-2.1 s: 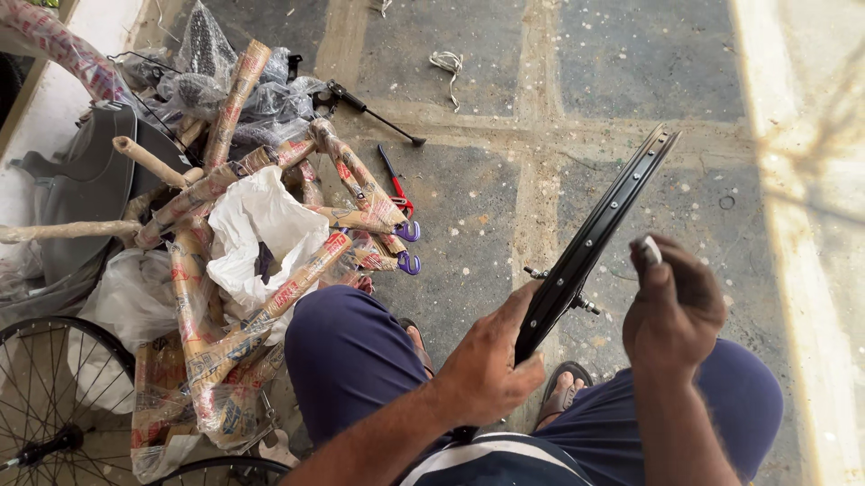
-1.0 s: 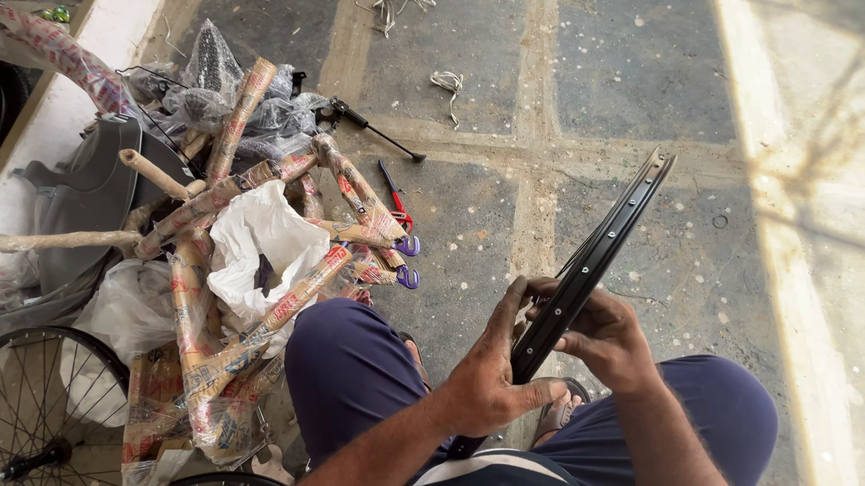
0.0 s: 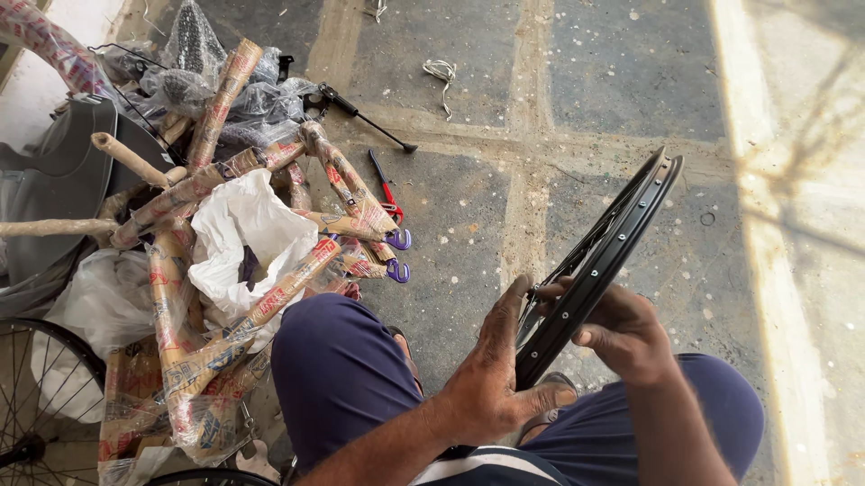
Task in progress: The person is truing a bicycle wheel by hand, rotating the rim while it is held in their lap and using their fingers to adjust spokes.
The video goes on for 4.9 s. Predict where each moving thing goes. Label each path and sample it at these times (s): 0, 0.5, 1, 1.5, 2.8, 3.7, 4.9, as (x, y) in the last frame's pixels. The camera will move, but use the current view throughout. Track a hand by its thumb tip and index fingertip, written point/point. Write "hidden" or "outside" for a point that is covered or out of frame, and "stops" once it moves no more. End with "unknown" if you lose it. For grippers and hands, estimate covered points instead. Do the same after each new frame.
black spoked bicycle wheel: (570, 301) (565, 295) (560, 293) (570, 297) (560, 296) (556, 294) (550, 295)
left hand: (569, 395)/(513, 279) (565, 398)/(507, 279) (561, 396)/(501, 279) (566, 398)/(507, 283) (557, 392)/(500, 280) (552, 390)/(495, 280) (542, 385)/(492, 284)
right hand: (585, 338)/(567, 295) (528, 306)/(532, 275) (532, 313)/(552, 297) (588, 338)/(562, 299) (531, 311)/(561, 307) (551, 320)/(542, 298) (532, 315)/(546, 290)

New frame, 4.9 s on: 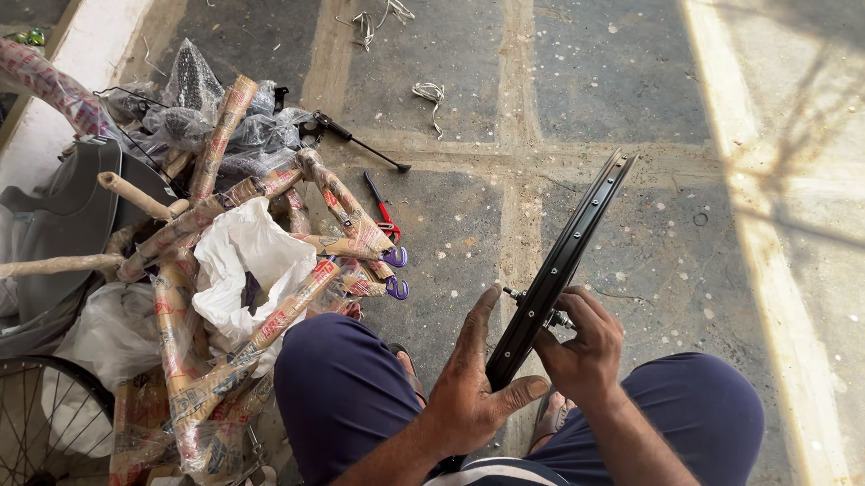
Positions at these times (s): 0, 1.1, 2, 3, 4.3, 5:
left hand: (536, 391)/(485, 295) (546, 375)/(490, 276) (542, 375)/(482, 278) (520, 418)/(486, 323) (544, 381)/(483, 280) (548, 387)/(485, 282)
right hand: (526, 323)/(538, 298) (513, 305)/(541, 303) (504, 311)/(533, 303) (539, 326)/(532, 302) (551, 326)/(533, 300) (500, 297)/(510, 279)

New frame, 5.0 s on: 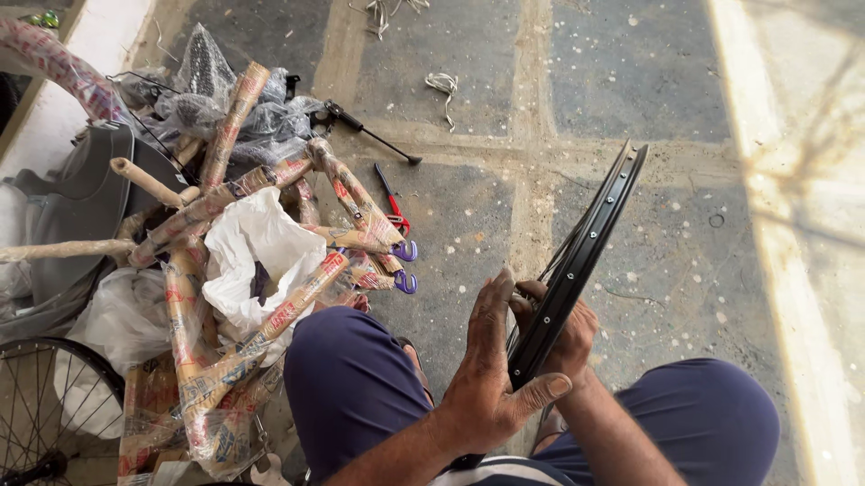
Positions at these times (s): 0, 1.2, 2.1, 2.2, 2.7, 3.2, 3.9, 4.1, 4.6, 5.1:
black spoked bicycle wheel: (556, 301) (547, 299) (544, 295) (542, 296) (543, 298) (531, 295) stops
left hand: (561, 387)/(499, 279) (554, 382)/(492, 280) (550, 383)/(490, 280) (549, 381)/(488, 280) (550, 382)/(489, 283) (543, 374)/(484, 278) stops
right hand: (513, 294)/(524, 277) (521, 314)/(549, 290) (515, 312)/(547, 314) (522, 319)/(538, 303) (522, 305)/(545, 300) (537, 324)/(523, 286) (540, 325)/(524, 287) (519, 305)/(543, 298) (548, 317)/(522, 285) (516, 316)/(539, 303)

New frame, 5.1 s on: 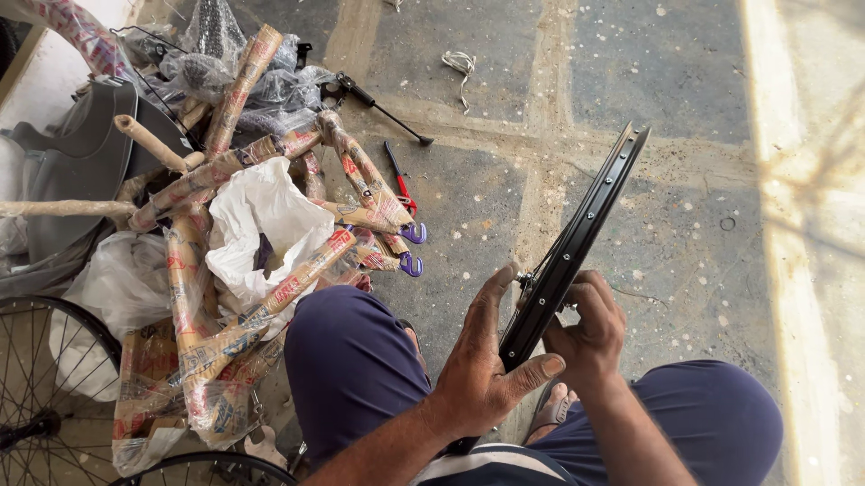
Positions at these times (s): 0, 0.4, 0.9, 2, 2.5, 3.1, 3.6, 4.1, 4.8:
left hand: (557, 368)/(502, 269) (552, 363)/(498, 270) (553, 364)/(501, 271) (555, 371)/(502, 278) (553, 375)/(515, 284) (510, 406)/(503, 344) (514, 412)/(512, 348) (526, 378)/(537, 295) (560, 372)/(511, 262)
right hand: (527, 306)/(551, 294) (540, 324)/(529, 281) (550, 310)/(538, 289) (546, 324)/(534, 287) (557, 333)/(555, 297) (565, 300)/(561, 280) (552, 299)/(563, 264) (655, 210)/(658, 208) (569, 307)/(555, 271)

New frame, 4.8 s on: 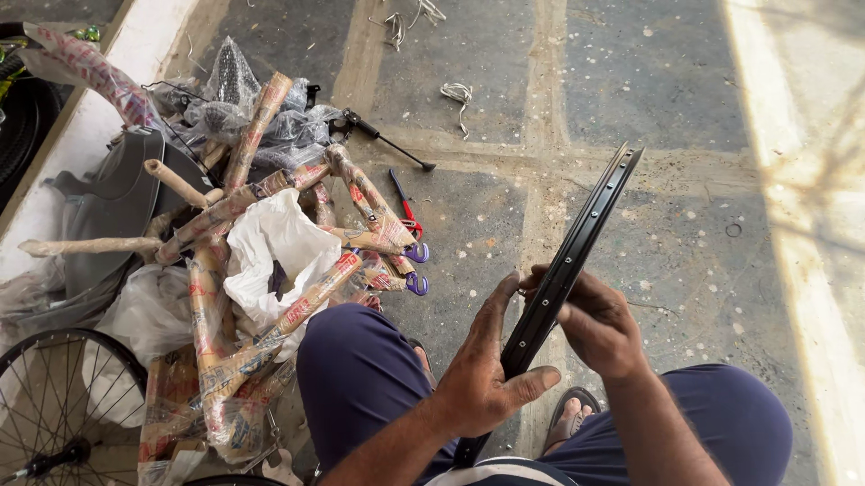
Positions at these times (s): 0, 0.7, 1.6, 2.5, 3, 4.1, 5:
left hand: (555, 377)/(504, 275) (561, 386)/(496, 285) (544, 390)/(485, 292) (548, 383)/(487, 289) (552, 388)/(494, 291) (549, 384)/(493, 291) (559, 397)/(500, 297)
right hand: (562, 315)/(547, 281) (519, 285)/(529, 273) (509, 301)/(519, 281) (523, 288)/(544, 296) (517, 310)/(532, 279) (525, 312)/(542, 301) (520, 289)/(530, 279)

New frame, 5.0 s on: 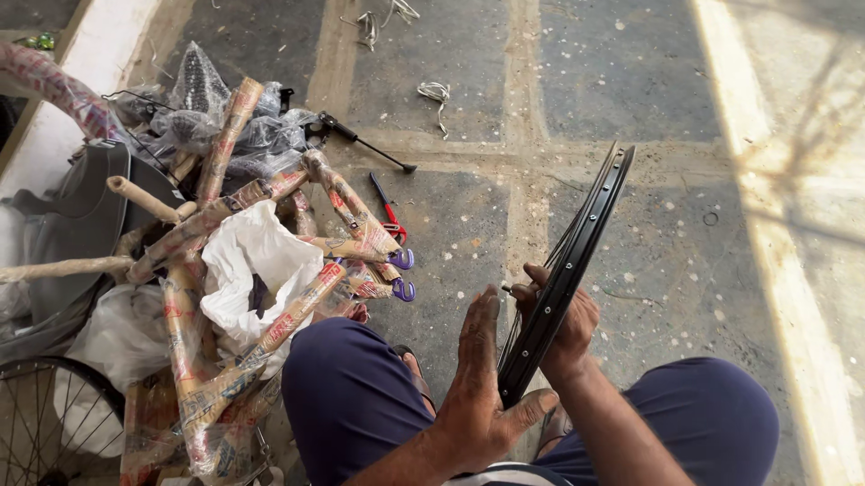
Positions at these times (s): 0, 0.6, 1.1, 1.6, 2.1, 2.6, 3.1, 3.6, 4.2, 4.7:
black spoked bicycle wheel: (547, 306) (534, 301) (536, 297) (532, 298) (539, 299) (536, 300) (540, 303) (543, 303) (528, 299) (533, 301)
left hand: (552, 400)/(488, 301) (538, 405)/(487, 310) (533, 375)/(516, 286) (546, 381)/(485, 280) (555, 387)/(484, 284) (553, 386)/(487, 285) (554, 393)/(489, 290) (554, 391)/(490, 291) (542, 382)/(476, 288) (548, 387)/(484, 291)
right hand: (508, 291)/(517, 280) (522, 319)/(535, 298) (552, 323)/(550, 301) (514, 304)/(535, 290) (510, 305)/(505, 286) (529, 338)/(527, 307) (547, 324)/(537, 306) (526, 322)/(536, 294) (496, 295)/(520, 286) (536, 334)/(511, 307)

